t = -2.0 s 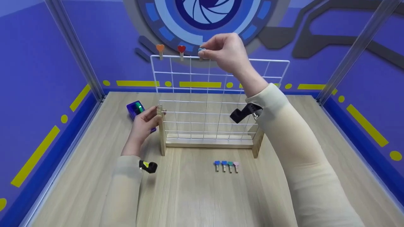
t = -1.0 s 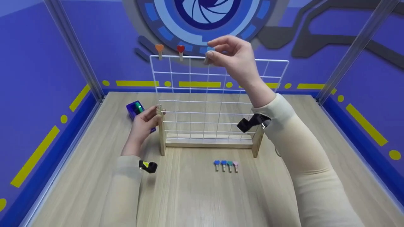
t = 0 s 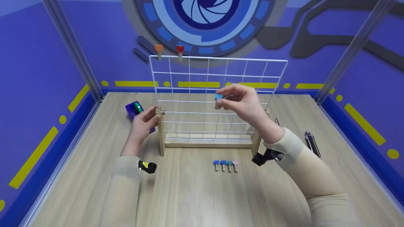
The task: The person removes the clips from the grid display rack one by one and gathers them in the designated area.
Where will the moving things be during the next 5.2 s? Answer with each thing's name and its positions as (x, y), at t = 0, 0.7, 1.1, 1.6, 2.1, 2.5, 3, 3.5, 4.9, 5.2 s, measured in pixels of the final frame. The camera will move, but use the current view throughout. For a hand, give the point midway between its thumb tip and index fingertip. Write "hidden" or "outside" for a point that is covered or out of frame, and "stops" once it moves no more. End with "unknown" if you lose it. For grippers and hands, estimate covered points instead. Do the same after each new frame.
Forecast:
light blue heart clip: (218, 100) (227, 129) (225, 148) (220, 171) (217, 179) stops
right hand: (219, 100) (228, 130) (225, 148) (221, 172) (218, 179) (219, 180) (219, 178) (221, 167) (201, 89) (196, 63)

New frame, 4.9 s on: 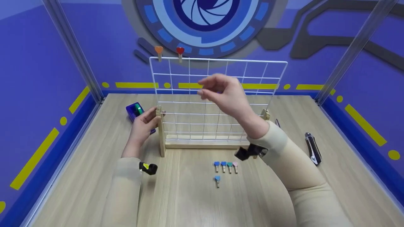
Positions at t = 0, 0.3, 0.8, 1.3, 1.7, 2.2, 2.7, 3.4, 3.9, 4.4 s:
red heart clip: (181, 54) (181, 54) (181, 54) (180, 53) (180, 53) (183, 50) (186, 69) (207, 97) (217, 114) (227, 133)
right hand: (201, 90) (196, 65) (188, 45) (181, 53) (182, 52) (185, 50) (188, 66) (208, 98) (219, 115) (228, 134)

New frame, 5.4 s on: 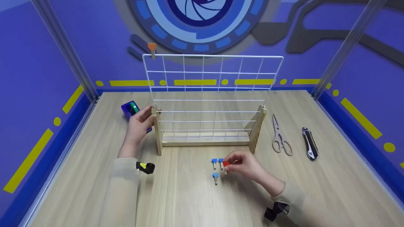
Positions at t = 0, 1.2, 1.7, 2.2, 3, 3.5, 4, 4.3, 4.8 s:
red heart clip: (226, 166) (223, 178) stops
right hand: (226, 167) (223, 178) (229, 172) (227, 159) (210, 123) (191, 90) (168, 53) (157, 45) (153, 51)

